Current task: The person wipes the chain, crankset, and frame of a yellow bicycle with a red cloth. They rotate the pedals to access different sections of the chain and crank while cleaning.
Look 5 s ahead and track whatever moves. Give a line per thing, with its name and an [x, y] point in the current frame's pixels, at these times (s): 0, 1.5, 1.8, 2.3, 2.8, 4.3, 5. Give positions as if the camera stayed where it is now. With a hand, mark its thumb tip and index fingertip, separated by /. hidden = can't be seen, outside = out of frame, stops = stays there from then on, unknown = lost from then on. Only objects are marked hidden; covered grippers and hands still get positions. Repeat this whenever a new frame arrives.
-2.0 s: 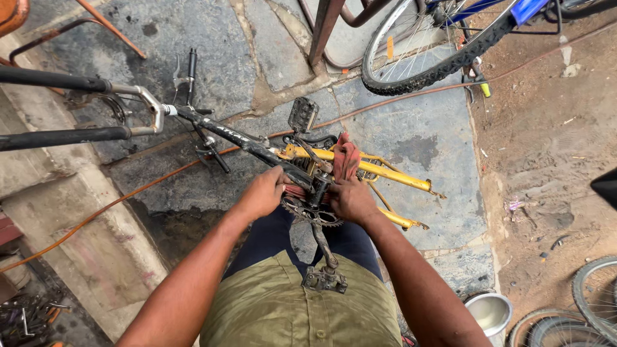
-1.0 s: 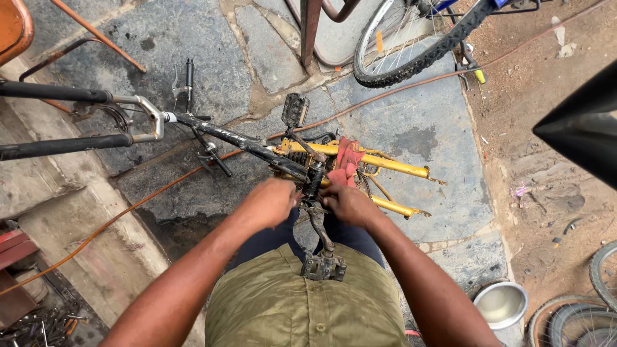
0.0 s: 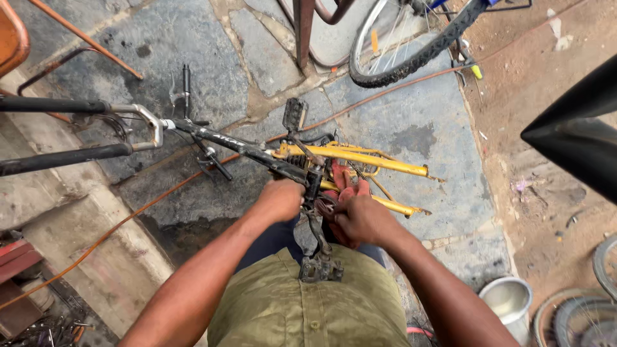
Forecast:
red cloth: [345, 188] [407, 196] [402, 203] [413, 194] [339, 182] [341, 206] [344, 188]
left hand: [298, 205]/[297, 203] [273, 262]/[270, 244] [248, 223]/[236, 209] [247, 239]/[236, 226] [247, 241]/[236, 227] [274, 196]/[268, 191] [280, 193]/[271, 192]
right hand: [339, 218]/[341, 221] [429, 202]/[436, 204] [411, 215]/[413, 207] [366, 214]/[357, 201] [339, 199]/[342, 169] [354, 217]/[349, 200] [352, 206]/[348, 202]

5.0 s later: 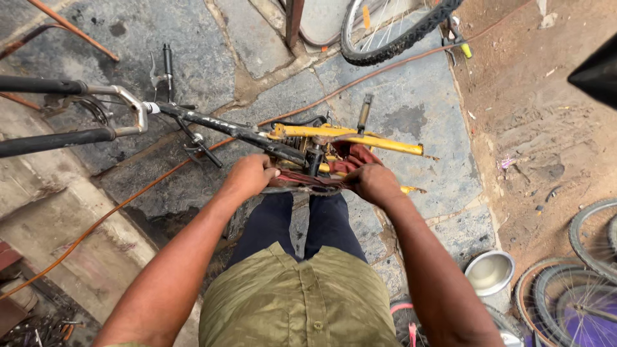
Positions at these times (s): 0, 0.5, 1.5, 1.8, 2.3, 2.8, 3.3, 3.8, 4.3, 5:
red cloth: [339, 168] [327, 169] [378, 162] [448, 181] [407, 187] [406, 191] [335, 170] [410, 168] [401, 211] [425, 270]
bicycle crankset with black pedals: [310, 180] [310, 180] [310, 180] [313, 180] [313, 185] [318, 181] [323, 169] [307, 171] [304, 181] [306, 186]
left hand: [275, 174]/[265, 173] [261, 159]/[253, 162] [275, 161]/[269, 161] [275, 187]/[269, 184] [321, 246]/[297, 217] [362, 256]/[354, 233] [336, 204]/[331, 203] [253, 195]/[222, 179] [242, 220]/[224, 204] [234, 233]/[225, 217]
right hand: [347, 185]/[343, 182] [330, 183]/[324, 179] [403, 163]/[412, 167] [400, 175]/[401, 175] [338, 178]/[336, 174] [334, 189]/[326, 183] [346, 163]/[339, 164] [421, 174]/[424, 171] [420, 227]/[419, 222] [451, 276]/[452, 270]

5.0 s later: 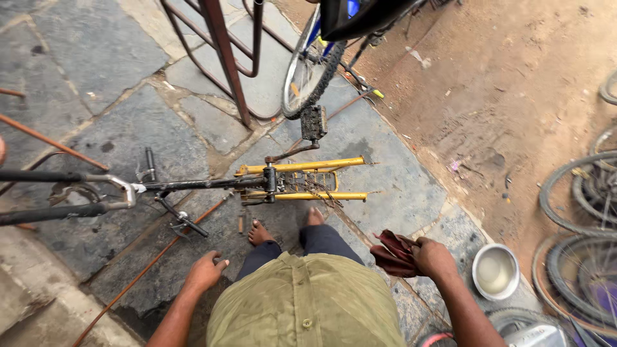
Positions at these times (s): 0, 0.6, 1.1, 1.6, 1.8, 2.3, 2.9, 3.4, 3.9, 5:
red cloth: [395, 254] [411, 266] [408, 268] [360, 321] [361, 288] [327, 272] [297, 246] [284, 133] [287, 136] [251, 166]
yellow and black bicycle frame: [264, 181] [264, 181] [264, 181] [264, 181] [264, 181] [264, 181] [264, 181] [279, 163] stops
left hand: [227, 262]/[218, 254] [277, 296]/[268, 286] [306, 327]/[295, 317] [355, 322]/[335, 308] [323, 311]/[316, 297] [326, 281]/[320, 260] [243, 255]/[239, 247] [66, 168]/[24, 188] [35, 182]/[45, 179] [31, 180]/[51, 179]
right hand: [415, 248]/[416, 246] [433, 272]/[436, 268] [398, 254]/[399, 247] [387, 305]/[372, 302] [394, 271]/[392, 268] [343, 278]/[338, 274] [303, 241]/[287, 227] [261, 159]/[262, 154] [269, 162]/[271, 153] [253, 165]/[253, 159]

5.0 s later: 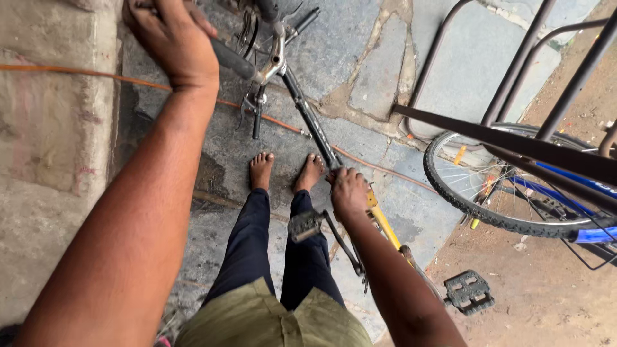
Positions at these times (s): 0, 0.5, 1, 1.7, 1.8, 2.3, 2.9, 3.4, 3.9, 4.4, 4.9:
red cloth: [335, 176] [356, 163] [357, 142] [359, 163] [351, 157] [340, 70] [323, 73] [329, 149] [352, 179] [354, 202] [372, 217]
yellow and black bicycle frame: [355, 198] [352, 193] [355, 183] [355, 187] [358, 188] [332, 148] [344, 161] [346, 210] [341, 219] [351, 225] [352, 217]
left hand: outside/[179, 1] outside outside outside outside outside outside outside [150, 12]/[162, 13] [143, 19]/[153, 14] [147, 8]/[156, 9]
right hand: [338, 180]/[344, 173] [331, 175]/[340, 170] [323, 147]/[340, 139] [327, 147]/[334, 149] [318, 136]/[327, 130] [302, 79]/[313, 60] [296, 75]/[303, 65] [318, 160]/[321, 148] [328, 201]/[337, 177] [352, 245]/[354, 228] [351, 254]/[360, 248]

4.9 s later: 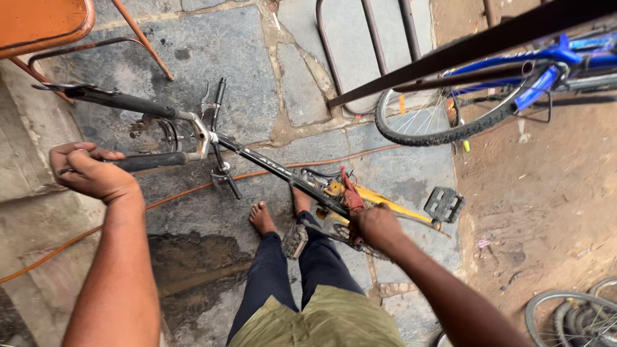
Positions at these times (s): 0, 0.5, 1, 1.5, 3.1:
red cloth: [353, 198] [353, 204] [357, 201] [327, 225] [349, 289]
yellow and black bicycle frame: [339, 207] [330, 208] [332, 211] [356, 233] [356, 233]
left hand: [77, 154]/[84, 150] [74, 152]/[81, 148] [75, 149]/[83, 146] [85, 138]/[84, 138] [321, 275]/[316, 270]
right hand: [352, 238]/[359, 229] [335, 216]/[343, 210] [338, 222]/[344, 215] [322, 256]/[316, 245] [372, 303]/[374, 302]

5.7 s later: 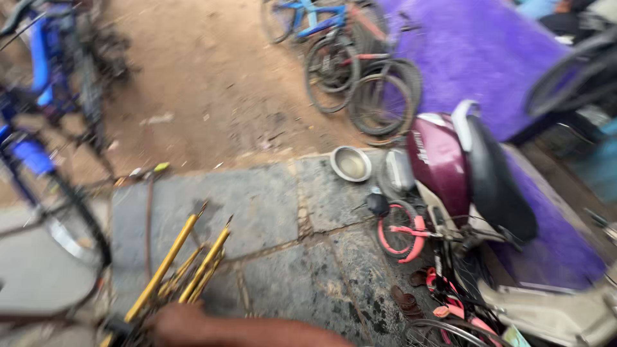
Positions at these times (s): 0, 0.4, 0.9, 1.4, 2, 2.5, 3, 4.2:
red cloth: hidden [182, 329] [156, 330] [150, 345] [149, 330] [199, 276] [200, 326] [206, 325]
bicycle crankset with black pedals: hidden [156, 306] [118, 324] [119, 326] [124, 326] [168, 311] [149, 316] [162, 307]
right hand: [172, 315]/[176, 311] [189, 288]/[185, 271] [143, 319]/[143, 313] [129, 326]/[141, 317] [126, 321]/[132, 315] [219, 300]/[219, 300] [183, 315]/[184, 309] [199, 294]/[200, 296]

